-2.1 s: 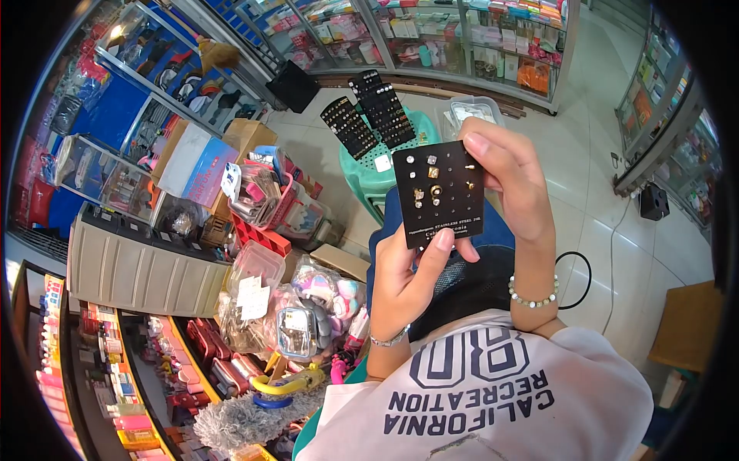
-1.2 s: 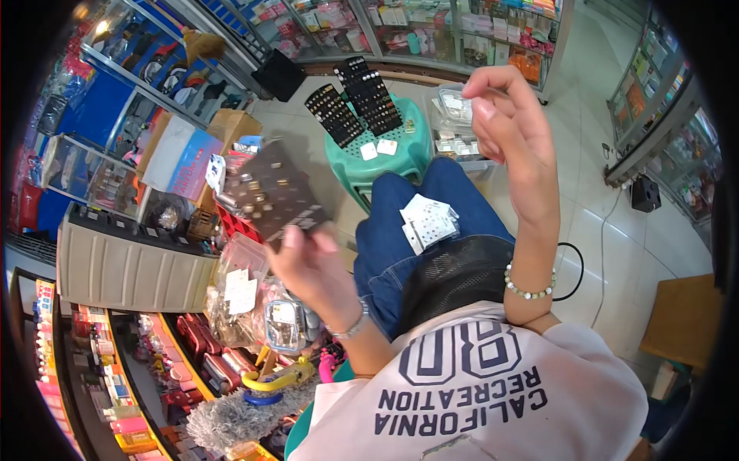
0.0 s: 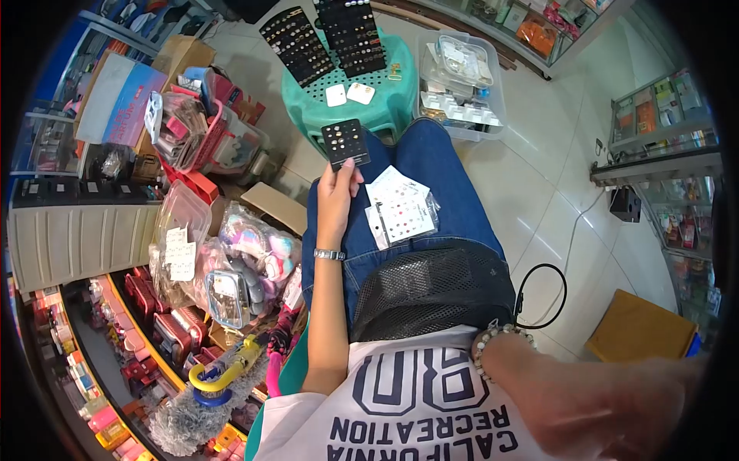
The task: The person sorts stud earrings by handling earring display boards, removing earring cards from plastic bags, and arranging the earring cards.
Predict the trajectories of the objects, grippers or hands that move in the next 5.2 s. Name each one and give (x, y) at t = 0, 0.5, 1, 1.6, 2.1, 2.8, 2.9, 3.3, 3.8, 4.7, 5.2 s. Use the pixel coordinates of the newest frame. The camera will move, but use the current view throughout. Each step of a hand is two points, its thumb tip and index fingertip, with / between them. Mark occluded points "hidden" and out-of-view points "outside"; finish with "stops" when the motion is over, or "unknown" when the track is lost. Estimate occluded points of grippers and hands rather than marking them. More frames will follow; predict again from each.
black stud earring card: (354, 141) (359, 139) (366, 136) (424, 178) (425, 221) (428, 246) (424, 245) (396, 251) stops
white card of multicolored stud earrings: (405, 216) (405, 216) (405, 216) (405, 216) (405, 216) (405, 216) (405, 216) (404, 219) (426, 198) (494, 162) (471, 175)
clear plastic bag with white header: (402, 217) (402, 217) (402, 217) (402, 217) (402, 217) (402, 217) (402, 217) (400, 220) (421, 195) (495, 159) (469, 166)
small stack of white earring cards: (393, 186) (393, 186) (393, 186) (393, 186) (393, 186) (393, 186) (393, 186) (393, 186) (393, 186) (394, 207) (397, 199)

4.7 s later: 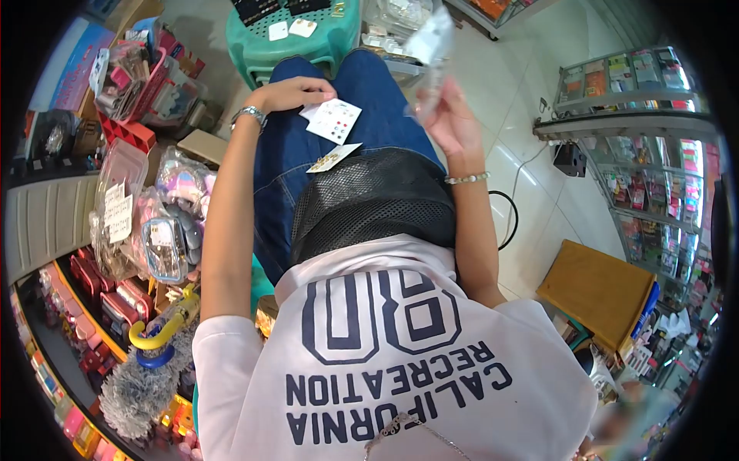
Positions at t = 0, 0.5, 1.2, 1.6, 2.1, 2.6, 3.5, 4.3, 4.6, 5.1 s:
white card of multicolored stud earrings: (432, 58) (416, 63) (442, 53) (458, 55) (453, 67) (452, 67) (451, 65) (378, 64) (381, 69) (393, 44)
clear plastic bag with white header: (432, 55) (412, 56) (436, 46) (452, 48) (447, 60) (447, 59) (447, 58) (376, 61) (378, 64) (391, 35)
small stack of white earring cards: (331, 119) (338, 114) (348, 127) (336, 124) (340, 125) (343, 124) (338, 121) (337, 124) (339, 125) (319, 139)
left hand: (330, 94)/(330, 103) (329, 98)/(329, 103) (318, 120)/(314, 115) (305, 125)/(297, 119) (316, 120)/(318, 113) (319, 112)/(321, 112) (313, 125)/(311, 120) (318, 123)/(330, 104) (322, 115)/(330, 98) (363, 43)/(366, 8)
right hand: (448, 84)/(435, 64) (433, 91)/(423, 59) (440, 83)/(434, 53) (447, 81)/(443, 54) (446, 88)/(444, 63) unknown

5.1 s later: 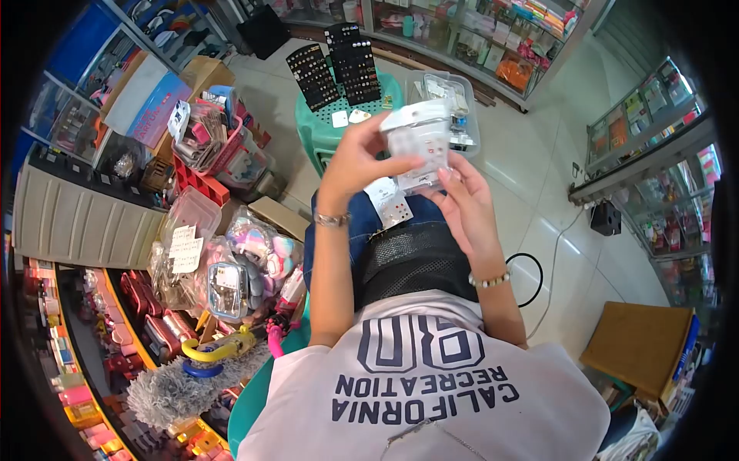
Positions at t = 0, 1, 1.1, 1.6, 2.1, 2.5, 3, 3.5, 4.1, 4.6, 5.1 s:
white card of multicolored stud earrings: (420, 148) (402, 123) (398, 120) (414, 130) (407, 159) (417, 162) (431, 160) (447, 135) (374, 124) stops
clear plastic bag with white header: (419, 142) (396, 118) (392, 115) (403, 120) (305, 110) (345, 209) (362, 219) (334, 226) stops
left hand: (404, 146)/(404, 120) (402, 126)/(375, 97) (399, 127)/(369, 97) (407, 138)/(388, 111) (275, 111)/(280, 103) (353, 182)/(348, 176) (386, 211)/(375, 195) (390, 160)/(379, 160) (346, 125)/(360, 119) (362, 127)/(366, 121) (357, 125)/(365, 120)
right hand: (440, 181)/(436, 148) (451, 201)/(433, 172) (445, 194)/(427, 168) (436, 171)/(428, 159) (432, 181)/(428, 181) (436, 186)/(440, 186) (441, 186)/(449, 175) (451, 159)/(453, 140) (379, 136)/(382, 128) (379, 131)/(381, 125) (381, 130)/(383, 123)

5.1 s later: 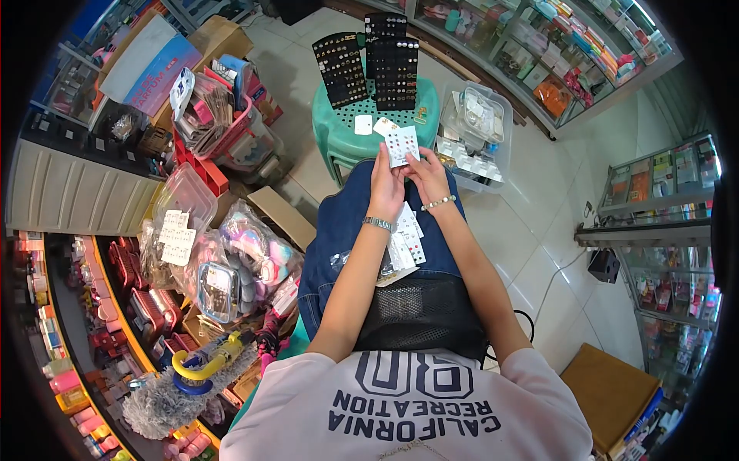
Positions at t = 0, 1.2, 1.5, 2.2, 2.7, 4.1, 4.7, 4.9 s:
white card of multicolored stud earrings: (402, 146) (401, 148) (401, 149) (402, 148) (404, 149) (399, 154) (385, 144) (384, 145)
left hand: (386, 149)/(395, 141) (387, 148)/(386, 137) (385, 148)/(386, 136) (384, 148)/(387, 137) (386, 149)/(387, 138) (392, 157)/(394, 146) (373, 145)/(385, 140) (371, 144)/(385, 141)

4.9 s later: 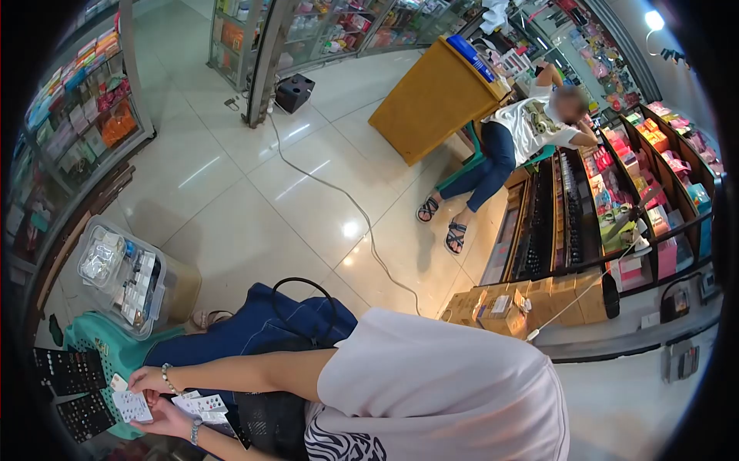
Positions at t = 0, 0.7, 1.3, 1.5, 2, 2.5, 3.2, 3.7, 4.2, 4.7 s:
white card of multicolored stud earrings: (132, 406) (132, 401) (133, 400) (131, 395) (133, 393) (137, 402) (139, 396) (139, 397) (147, 401) (133, 301)
left hand: (133, 417)/(128, 397) (135, 412)/(129, 393) (136, 413)/(129, 395) (135, 410)/(129, 391) (139, 408)/(130, 390) (137, 422)/(127, 406) (152, 396)/(132, 400) (142, 413)/(132, 399) (146, 411)/(134, 395) (147, 429)/(137, 415)
right hand: (133, 390)/(131, 390) (135, 387)/(136, 391) (133, 384)/(131, 384) (131, 379)/(130, 380) (131, 379)/(126, 386) (137, 387)/(131, 385) (147, 381)/(138, 379) (147, 385)/(143, 384) (153, 386)/(146, 384) (154, 288)/(142, 278)

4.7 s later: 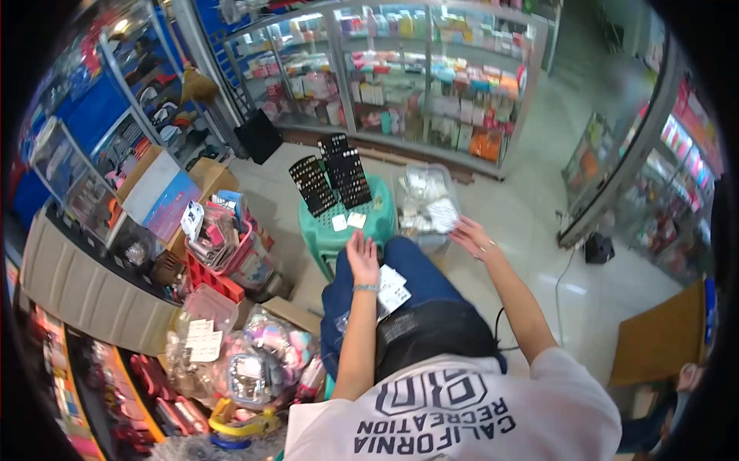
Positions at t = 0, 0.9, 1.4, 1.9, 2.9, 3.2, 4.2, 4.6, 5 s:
clear plastic bag with white header: (343, 323) (343, 323) (343, 323) (343, 323) (343, 323) (343, 323) (343, 323) (343, 323) (362, 322)
right hand: (462, 226)/(458, 216) (664, 326)/(672, 326) unknown

